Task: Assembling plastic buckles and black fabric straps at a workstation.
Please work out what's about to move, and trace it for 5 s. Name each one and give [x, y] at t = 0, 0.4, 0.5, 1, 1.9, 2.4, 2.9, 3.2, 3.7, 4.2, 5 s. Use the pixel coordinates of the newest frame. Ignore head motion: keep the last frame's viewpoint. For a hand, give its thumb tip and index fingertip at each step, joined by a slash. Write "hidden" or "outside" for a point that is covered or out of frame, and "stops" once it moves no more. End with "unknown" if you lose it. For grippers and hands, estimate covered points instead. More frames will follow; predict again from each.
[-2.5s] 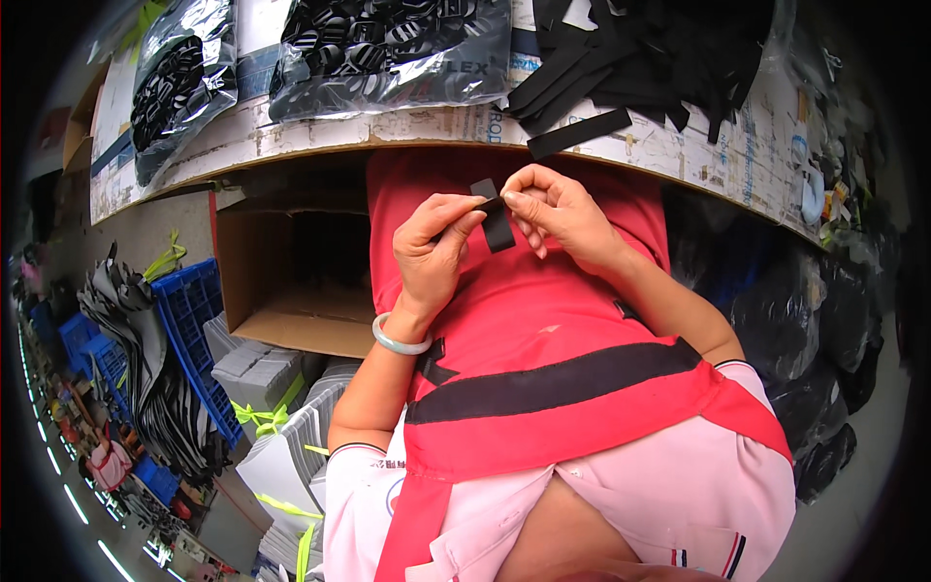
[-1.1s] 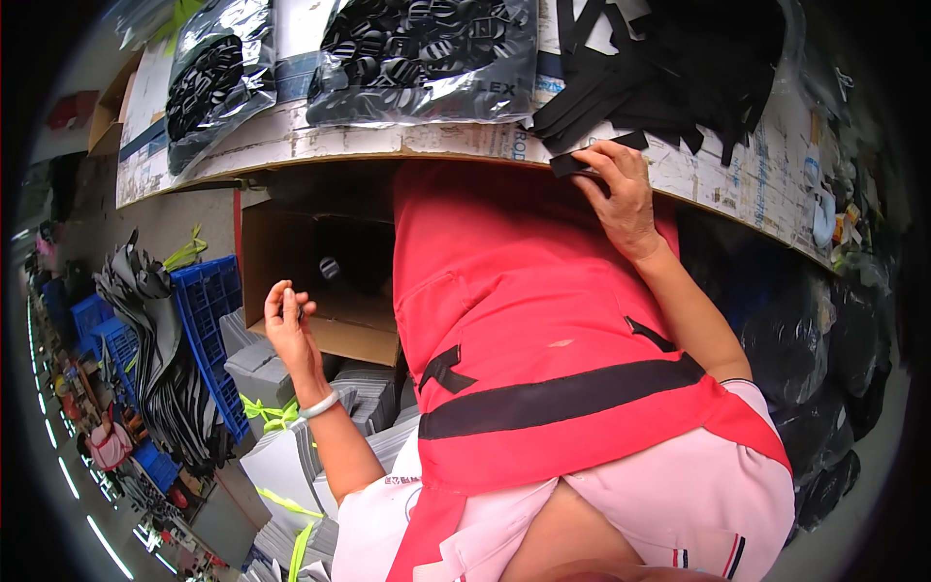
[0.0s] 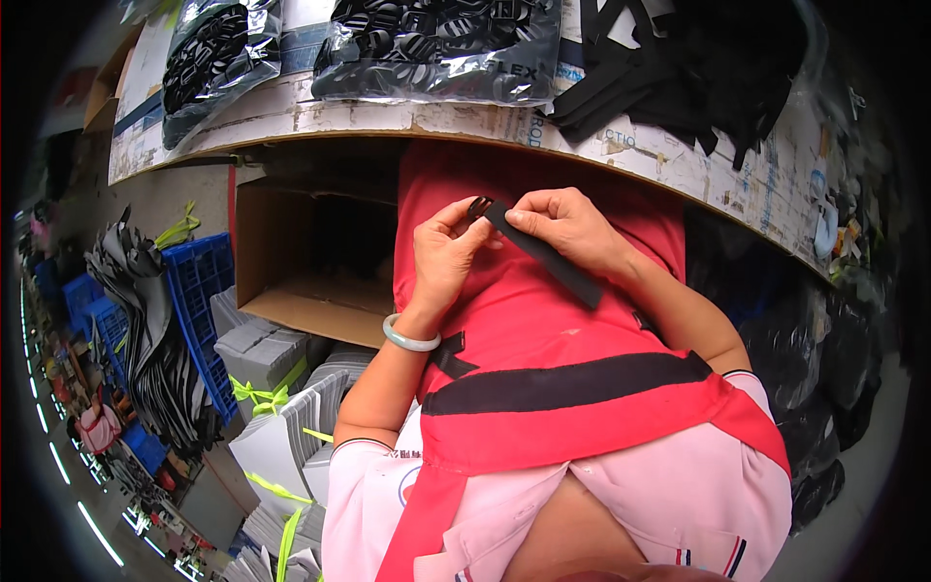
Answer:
black fabric strap: [544, 255] [542, 255] [541, 249] [509, 210] [505, 224] [489, 249] hidden hidden hidden hidden hidden
black plastic buckle: [479, 208] [495, 205] [492, 204] [498, 204] [507, 239] [488, 278] hidden hidden hidden hidden hidden
handful of black plastic buckles: hidden hidden hidden hidden hidden hidden hidden hidden hidden outside [468, 21]
left hand: [491, 218]/[489, 205] [491, 223]/[490, 208] [492, 229]/[489, 213] [485, 202]/[495, 195] [495, 248]/[502, 231] [468, 282]/[476, 269] [422, 60]/[392, 29] [472, 49]/[462, 8] [466, 25]/outside outside outside
right hand: [511, 214]/[508, 229] [512, 213]/[509, 217] [510, 207]/[507, 192] [519, 217]/[520, 206] [519, 206]/[517, 213] [501, 224]/[506, 207] [494, 253]/[489, 247] [513, 237]/[507, 231] [508, 240]/[501, 232] [509, 240]/[503, 232] [488, 52]/[481, 51]

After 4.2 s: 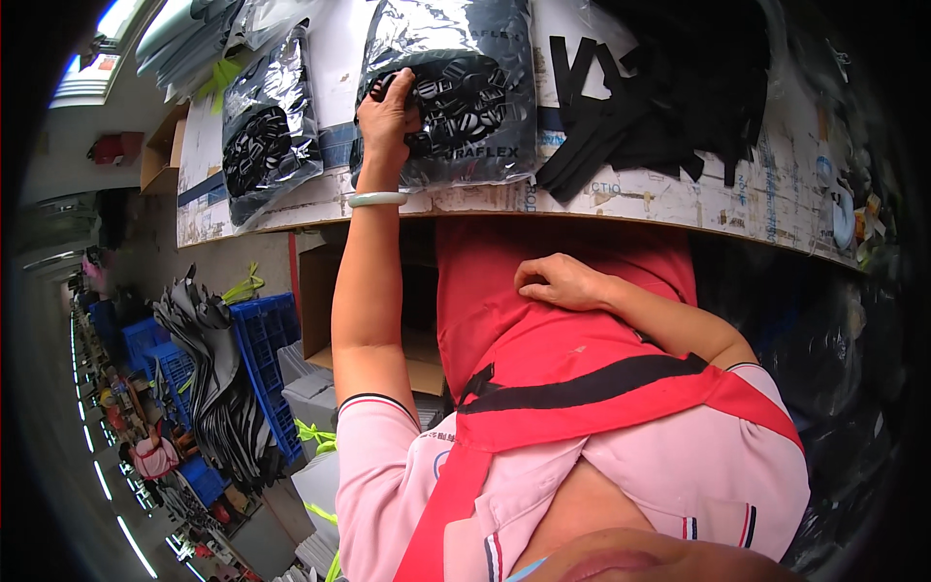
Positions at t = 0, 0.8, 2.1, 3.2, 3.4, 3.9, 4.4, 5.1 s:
handful of black plastic buckles: [396, 92] [458, 112] [467, 157] [506, 277] [513, 275] [503, 261] stops
black plastic buckle: hidden hidden [532, 184] [528, 237] [528, 229] stops
black fabric strap: hidden hidden hidden [577, 188] [580, 185] [572, 275] stops
left hand: [408, 73]/[413, 81] [442, 81]/[453, 81] [438, 116]/[463, 104] [523, 245]/[531, 254] [525, 242]/[532, 253] [530, 246]/[534, 241] [530, 244]/[529, 232] [528, 245]/[526, 233]
right hand: [526, 292]/[521, 286] [473, 142]/[472, 139] [528, 186]/[524, 192] [582, 216]/[581, 196] [579, 221]/[575, 211] [549, 235]/[542, 244] stops

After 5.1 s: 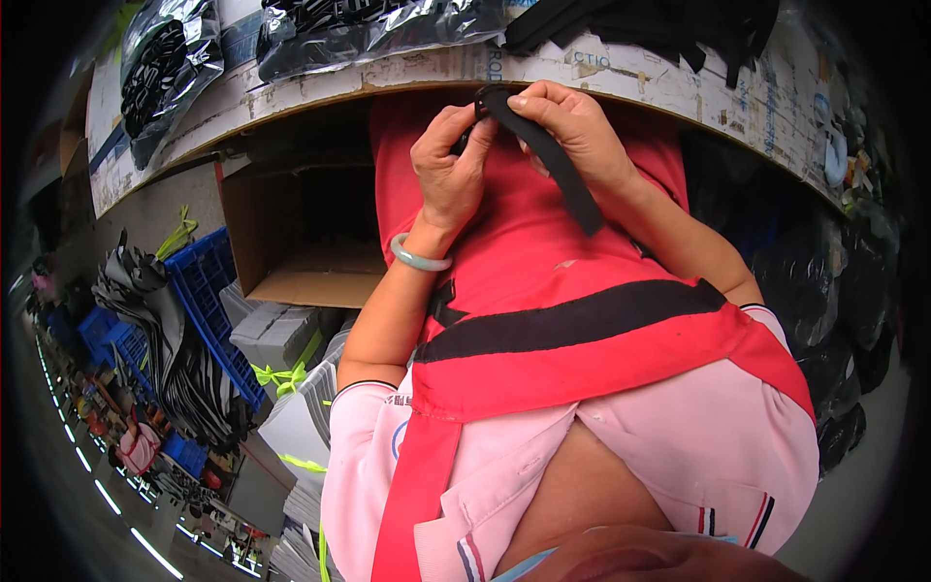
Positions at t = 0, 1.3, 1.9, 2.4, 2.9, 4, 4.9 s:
handful of black plastic buckles: [460, 143] [450, 149] [457, 210] [443, 226] [387, 221] [451, 194] [451, 164]
black plastic buckle: [492, 100] [497, 117] [515, 188] [492, 207] hidden hidden hidden
black fabric strap: [557, 162] [506, 138] [504, 180] [486, 169] hidden hidden hidden
black plastic buckle: hidden hidden hidden hidden hidden [468, 151] [484, 127]
black fabric strap: hidden hidden hidden hidden hidden [551, 67] [545, 183]
left hand: [493, 123]/[490, 108] [490, 131]/[489, 113] [505, 200]/[512, 183] [481, 216]/[486, 204] [372, 185]/[385, 185] [455, 148]/[473, 162] [487, 146]/[494, 139]
right hand: [519, 101]/[517, 113] [513, 120]/[515, 118] [514, 164]/[514, 171] [492, 144]/[500, 138] [441, 196]/[448, 199] [546, 92]/[545, 59] [517, 135]/[491, 109]

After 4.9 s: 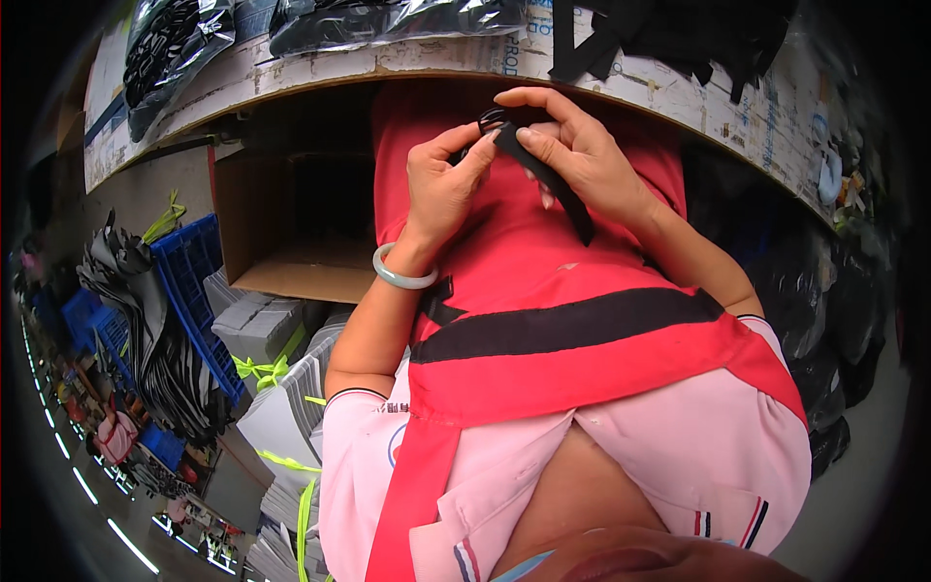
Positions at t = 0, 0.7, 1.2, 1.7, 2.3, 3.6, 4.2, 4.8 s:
handful of black plastic buckles: [457, 156] [468, 161] [476, 165] [454, 146] [450, 180] hidden [471, 166] [449, 182]
black plastic buckle: [493, 121] [494, 122] [492, 119] [499, 120] [508, 168] hidden hidden hidden
black fabric strap: [553, 179] [544, 167] [512, 140] [511, 143] [505, 151] hidden hidden hidden
black plastic buckle: hidden hidden hidden hidden hidden hidden [504, 160] [471, 131]
left hand: [495, 140]/[502, 133] [493, 137]/[496, 124] [486, 123]/[498, 116] [493, 128]/[491, 115] [495, 178]/[503, 161] [462, 134]/[473, 117] [502, 156]/[508, 150] [458, 129]/[475, 140]
right hand: [529, 129]/[504, 102] [515, 111]/[500, 102] [518, 131]/[513, 114] [514, 130]/[515, 117] [521, 124]/[518, 124] [468, 158]/[470, 154] [519, 177]/[513, 159] [561, 93]/[549, 79]

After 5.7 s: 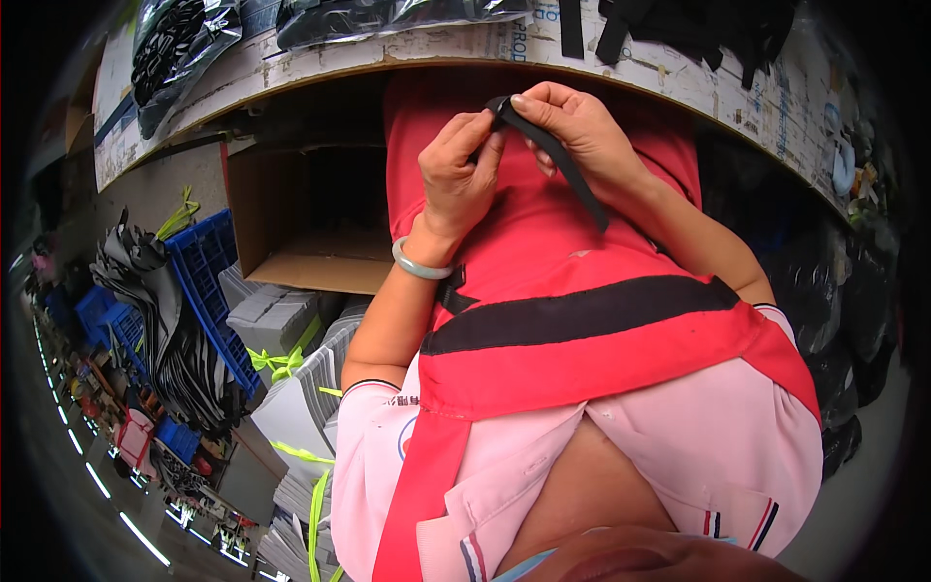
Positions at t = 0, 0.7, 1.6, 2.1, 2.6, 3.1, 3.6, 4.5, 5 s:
handful of black plastic buckles: [476, 153] [476, 162] hidden hidden hidden [454, 177] [456, 182] [459, 192] [433, 164]
black plastic buckle: [499, 111] [500, 110] [514, 147] [517, 168] [498, 184] [494, 195] [486, 195] hidden hidden
black fabric strap: [563, 162] [553, 169] [508, 152] [508, 155] [487, 157] [489, 168] [483, 163] hidden hidden
black plastic buckle: hidden hidden hidden hidden hidden hidden hidden [477, 158] [429, 106]
left hand: [502, 131]/[500, 114] [492, 116]/[503, 119] [497, 155]/[504, 141] [497, 175]/[506, 162] [475, 160]/[486, 156] [486, 161]/[495, 160] [492, 167]/[499, 168] [456, 130]/[501, 137] [419, 117]/[440, 114]
right hand: [524, 106]/[513, 118] [513, 132]/[507, 123] [522, 128]/[519, 140] [516, 126]/[516, 121] [491, 137]/[478, 124] [493, 148]/[489, 139] [495, 142]/[492, 129] [488, 158]/[487, 156] [536, 92]/[537, 79]

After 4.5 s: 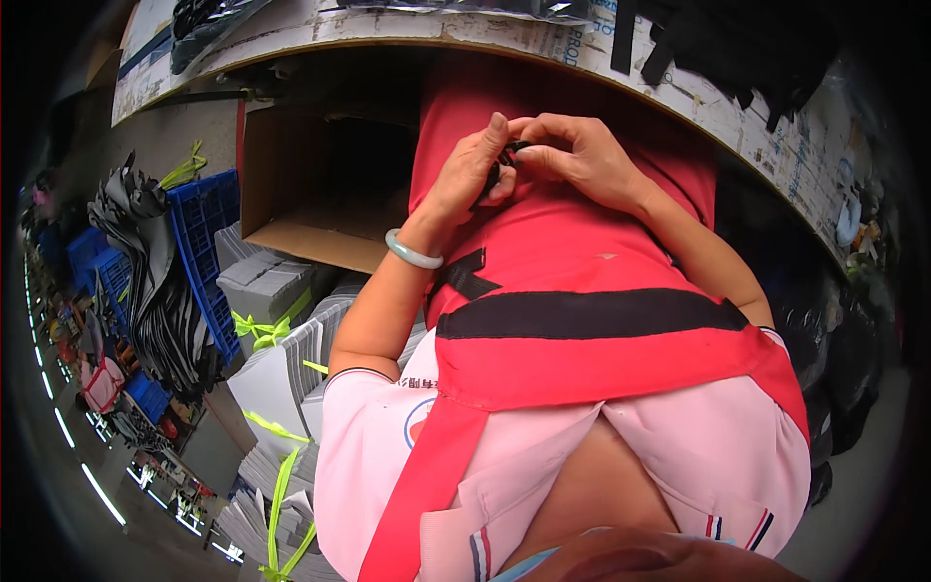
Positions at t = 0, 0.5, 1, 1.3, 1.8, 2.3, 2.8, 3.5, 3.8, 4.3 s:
handful of black plastic buckles: [492, 178] [469, 146] [481, 140] [488, 137] [501, 130] hidden hidden hidden hidden hidden
black plastic buckle: [515, 148] [476, 90] [541, 100] [547, 103] [547, 110] [537, 98] [545, 130] [454, 199] hidden hidden
black fabric strap: [623, 35] [623, 35] [603, 96] [599, 177] [597, 166] [555, 125] [542, 147] [481, 173] hidden hidden
left hand: [503, 116]/[539, 134] [464, 98]/[485, 100] [534, 112]/[545, 116] [541, 124]/[548, 110] [530, 121]/[542, 104] [525, 103]/[529, 94] [531, 138]/[539, 121] [440, 188]/[450, 178] [318, 190]/[316, 177] [507, 125]/[502, 116]
right hand: [527, 150]/[524, 148] [584, 97]/[586, 85] [614, 108]/[606, 93] [569, 113]/[562, 128] [567, 100]/[547, 102] [566, 116]/[562, 114] [560, 120]/[550, 128] [546, 131]/[553, 120] [653, 81]/[661, 61] [673, 44]/[675, 30]

